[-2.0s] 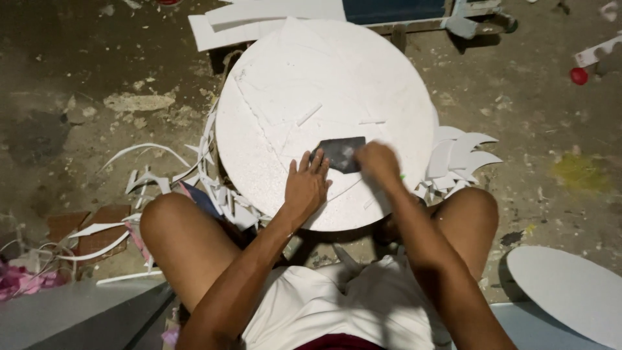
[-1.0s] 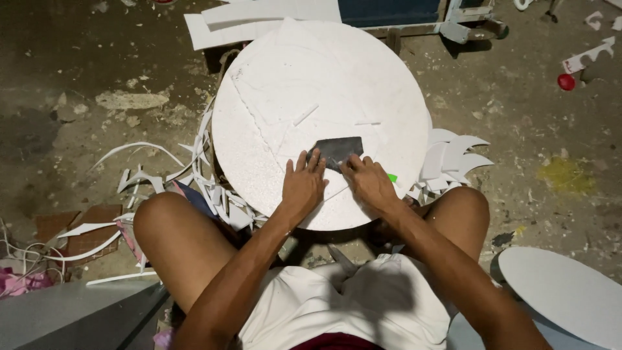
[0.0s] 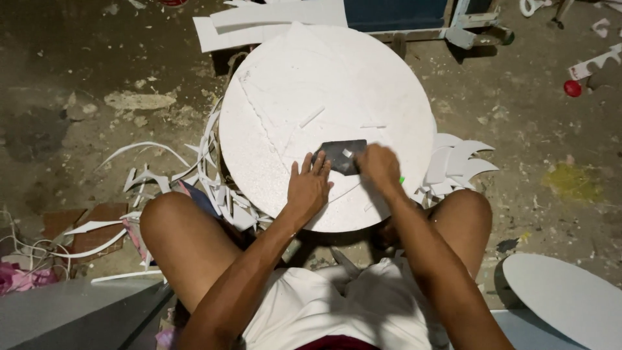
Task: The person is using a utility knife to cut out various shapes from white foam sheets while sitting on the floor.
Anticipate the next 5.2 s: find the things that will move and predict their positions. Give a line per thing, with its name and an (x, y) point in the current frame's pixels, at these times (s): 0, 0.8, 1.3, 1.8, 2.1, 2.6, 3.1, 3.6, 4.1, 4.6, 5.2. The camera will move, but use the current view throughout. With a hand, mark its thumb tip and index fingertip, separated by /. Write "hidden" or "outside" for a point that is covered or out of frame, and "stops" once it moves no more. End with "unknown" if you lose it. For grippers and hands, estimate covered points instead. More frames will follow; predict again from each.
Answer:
green utility knife: (374, 166) (372, 152) (419, 147) (379, 164) (363, 157) (410, 156) (500, 152) (550, 138) (468, 147) (345, 118) (325, 108)
dark sandpaper piece: (341, 156) (345, 156) (395, 117) (395, 117) (395, 117) (395, 117) hidden hidden hidden hidden hidden
large white foam sheet: (305, 116) (305, 116) (313, 120) (300, 119) (302, 96) (262, 68) (389, 85) (412, 163) (388, 121) (392, 107) (389, 100)
small white foam strip: (312, 118) (312, 118) (312, 118) (312, 118) (312, 118) (407, 123) hidden hidden hidden hidden hidden
left hand: (331, 183)/(328, 163) (335, 183)/(330, 160) (290, 151)/(269, 136) (277, 123)/(255, 132) (280, 122)/(274, 118) (256, 134)/(260, 130) (234, 143)/(238, 123) (311, 166)/(311, 154) (311, 144)/(306, 135) (312, 140)/(311, 134) (312, 140)/(312, 133)
right hand: (357, 160)/(365, 167) (358, 163)/(363, 143) (407, 141)/(420, 142) (360, 167)/(371, 153) (348, 153)/(339, 133) (412, 126)/(404, 124) (495, 131)/(491, 125) (524, 113)/(537, 117) (453, 129)/(449, 107) (344, 129)/(341, 124) (326, 117)/(325, 119)

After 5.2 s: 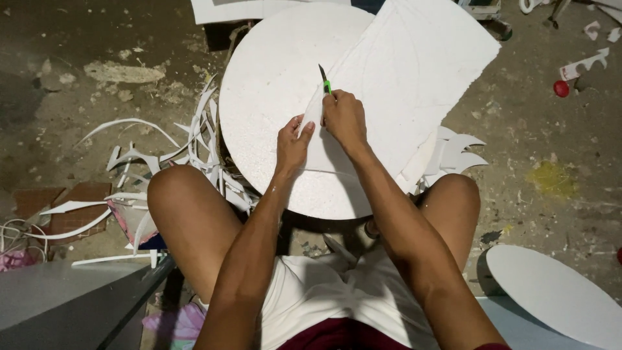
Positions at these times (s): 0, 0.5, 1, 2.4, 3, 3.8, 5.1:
green utility knife: (328, 89) (328, 93) (324, 98) (323, 129) (332, 163) (375, 159) (328, 83)
large white foam sheet: (397, 86) (394, 88) (393, 84) (394, 87) (388, 89) (390, 108) (390, 108)
left hand: (312, 123)/(311, 116) (311, 123)/(310, 115) (311, 121)/(310, 113) (308, 122)/(306, 115) (306, 121)/(304, 115) (303, 113)/(300, 103) (304, 111)/(299, 102)
right hand: (329, 100)/(326, 102) (330, 102)/(328, 107) (326, 109)/(325, 121) (324, 139)/(330, 146) (334, 175)/(342, 177) (377, 180)/(378, 172) (330, 96)/(328, 92)

